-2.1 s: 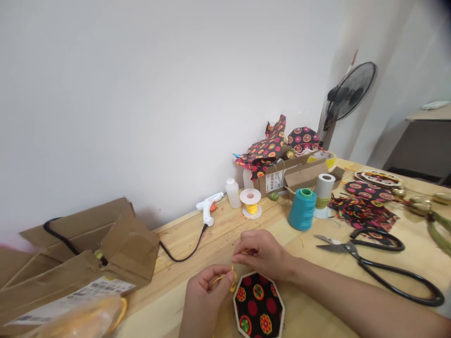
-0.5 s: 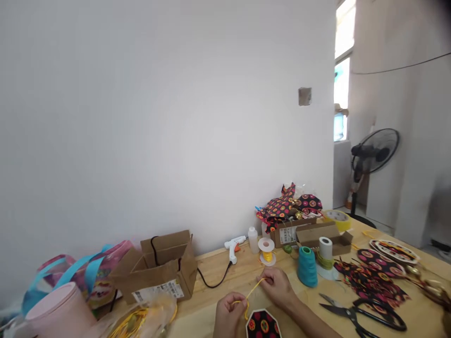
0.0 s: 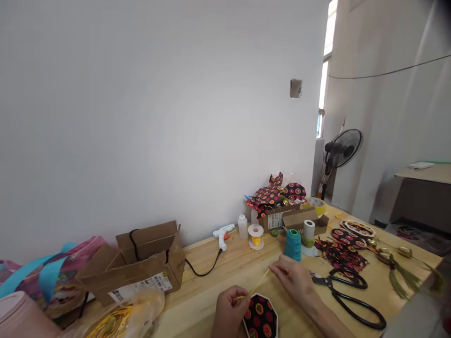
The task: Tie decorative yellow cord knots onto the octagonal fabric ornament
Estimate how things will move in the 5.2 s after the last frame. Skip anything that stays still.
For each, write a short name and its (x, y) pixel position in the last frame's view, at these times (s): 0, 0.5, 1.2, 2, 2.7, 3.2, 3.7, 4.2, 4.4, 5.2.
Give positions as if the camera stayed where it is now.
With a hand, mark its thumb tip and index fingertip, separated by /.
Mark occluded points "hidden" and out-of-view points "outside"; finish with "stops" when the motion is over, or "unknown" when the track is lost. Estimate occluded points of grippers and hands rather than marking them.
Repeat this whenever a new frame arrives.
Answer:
yellow cord: (251, 292) (244, 299) (243, 289) (239, 280) (235, 284) (233, 284) (235, 284) (237, 280) (238, 285) (240, 286)
octagonal patterned fabric ornament: (260, 318) (261, 296) (254, 295) (254, 295) (249, 290) (249, 290) (249, 288) (255, 291) stops
left hand: (251, 297)/(249, 301) (245, 291)/(245, 294) (244, 288)/(244, 291) (236, 282)/(238, 284) (236, 281)/(240, 288) (233, 283)/(234, 283) (235, 284)/(230, 280) (237, 285)/(230, 281) (235, 283)/(229, 279) (242, 286)/(242, 287)
right hand: (272, 268)/(274, 279) (260, 307)/(252, 265) (243, 275)/(249, 289) (244, 274)/(235, 266) (239, 287)/(233, 288) (238, 283)/(235, 287) (239, 283)/(236, 291) (247, 269)/(249, 277) (279, 241)/(275, 260) (243, 279)/(242, 289)

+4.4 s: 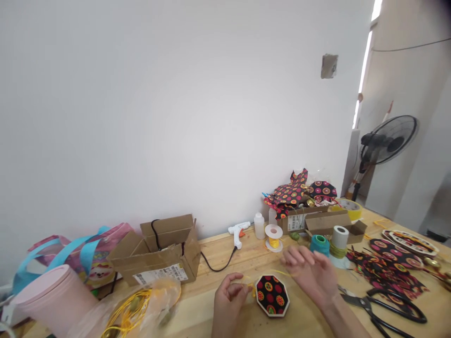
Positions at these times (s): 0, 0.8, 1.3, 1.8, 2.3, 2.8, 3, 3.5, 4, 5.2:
octagonal patterned fabric ornament: (272, 296) (272, 296) (272, 296) (272, 300) (271, 300) (270, 298) (272, 298) (272, 299) (276, 304) (270, 309)
left hand: (250, 284)/(243, 277) (257, 288)/(257, 288) (251, 285)/(251, 290) (254, 289)/(253, 293) (250, 284)/(253, 287) (252, 281)/(255, 285) (253, 280)/(257, 286) (254, 286)/(255, 284) (256, 286)/(256, 286) (256, 289)/(258, 297)
right hand: (303, 246)/(297, 266) (258, 280)/(257, 290) (267, 265)/(267, 275) (262, 278)/(257, 265) (252, 279)/(252, 286) (255, 277)/(255, 286) (257, 271)/(257, 281) (256, 274)/(257, 283) (256, 274)/(256, 283) (255, 277)/(259, 288)

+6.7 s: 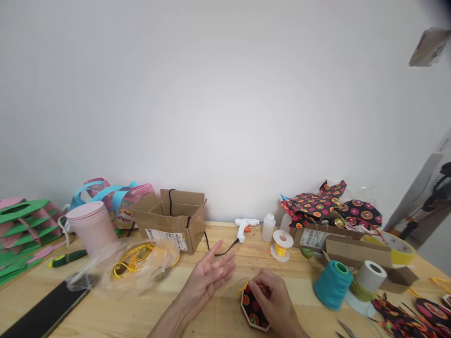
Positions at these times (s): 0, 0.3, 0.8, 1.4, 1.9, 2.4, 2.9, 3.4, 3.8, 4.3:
yellow cord: (243, 286) (245, 285) (244, 285) (245, 291) (243, 286) (245, 277) (249, 282) (253, 285) (250, 283) (253, 278)
octagonal patterned fabric ornament: (257, 308) (257, 307) (257, 307) (259, 308) (258, 306) (258, 301) (265, 303) (267, 310) (264, 308) (262, 307)
left hand: (224, 269)/(219, 242) (228, 277)/(224, 245) unknown
right hand: (251, 279)/(252, 292) (252, 278)/(253, 292) (253, 278)/(254, 291) (250, 284)/(251, 297) (251, 282)/(252, 291) (254, 272)/(254, 281) (257, 269)/(259, 286) (257, 270)/(261, 284) (259, 269)/(260, 282) (264, 272)/(258, 276)

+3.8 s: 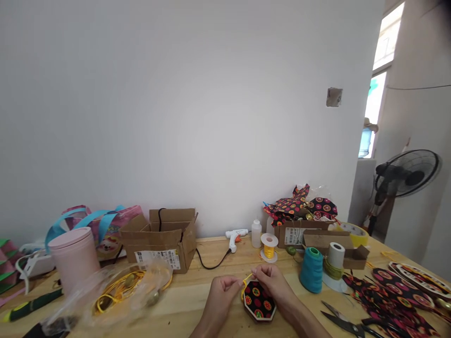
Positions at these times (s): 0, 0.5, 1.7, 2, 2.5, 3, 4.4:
yellow cord: (245, 282) (247, 276) (244, 280) (245, 280) (246, 279) (244, 279) (251, 275)
left hand: (245, 279)/(250, 285) (247, 277)/(253, 285) (248, 279)/(254, 284) (245, 279)/(249, 280) (247, 281)/(248, 281) (244, 280)/(243, 276) (247, 284)/(249, 286)
right hand: (251, 266)/(254, 281) (256, 267)/(251, 274) (251, 284)/(245, 284) (248, 283)/(247, 286) (251, 281)/(249, 283) (247, 281)/(246, 281) (263, 271)/(261, 271)

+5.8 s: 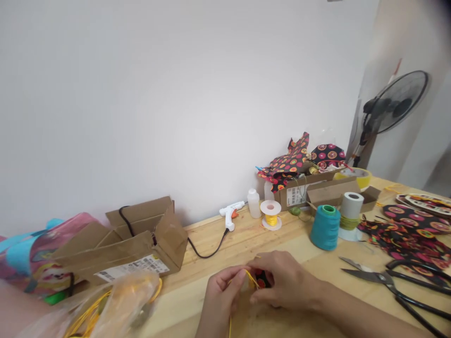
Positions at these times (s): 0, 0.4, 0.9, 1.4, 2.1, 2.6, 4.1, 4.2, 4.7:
yellow cord: (249, 275) (247, 277) (247, 283) (248, 283) (249, 285) stops
octagonal patterned fabric ornament: (267, 282) (273, 293) (269, 294) stops
left hand: (247, 267)/(252, 268) (243, 272)/(245, 275) (248, 283)/(249, 288) (239, 277)/(238, 275) (242, 286)/(249, 284) (248, 293)/(258, 293) (244, 280)/(247, 292) (243, 280)/(246, 292) (243, 281)/(241, 278)
right hand: (254, 294)/(252, 279) (251, 281)/(262, 298) (251, 278)/(248, 288) (252, 282)/(251, 288) (251, 280)/(250, 291) (250, 274)/(254, 283) (249, 277)/(247, 280) (250, 275)/(247, 279) (249, 274)/(245, 277)

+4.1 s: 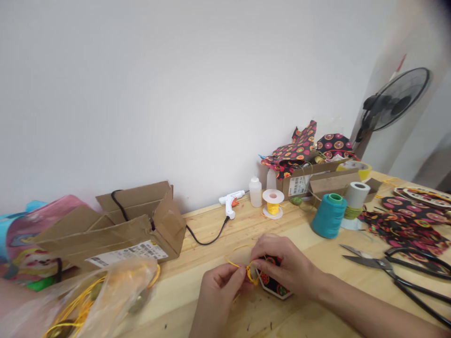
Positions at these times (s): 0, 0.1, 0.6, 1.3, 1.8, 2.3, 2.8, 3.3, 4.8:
left hand: (249, 266)/(252, 277) (248, 267)/(250, 278) (248, 267)/(245, 265) (248, 265)/(246, 265) (247, 267)/(249, 273) (249, 267)/(250, 272) (248, 267)/(246, 271) (248, 267)/(244, 277) (258, 280)/(257, 286)
right hand: (255, 264)/(251, 266) (255, 261)/(252, 265) (255, 260)/(249, 263) (252, 270)/(248, 274) (252, 272)/(254, 276) (259, 263)/(259, 270) (252, 255)/(258, 261) (251, 254)/(257, 261) (255, 262)/(256, 270)

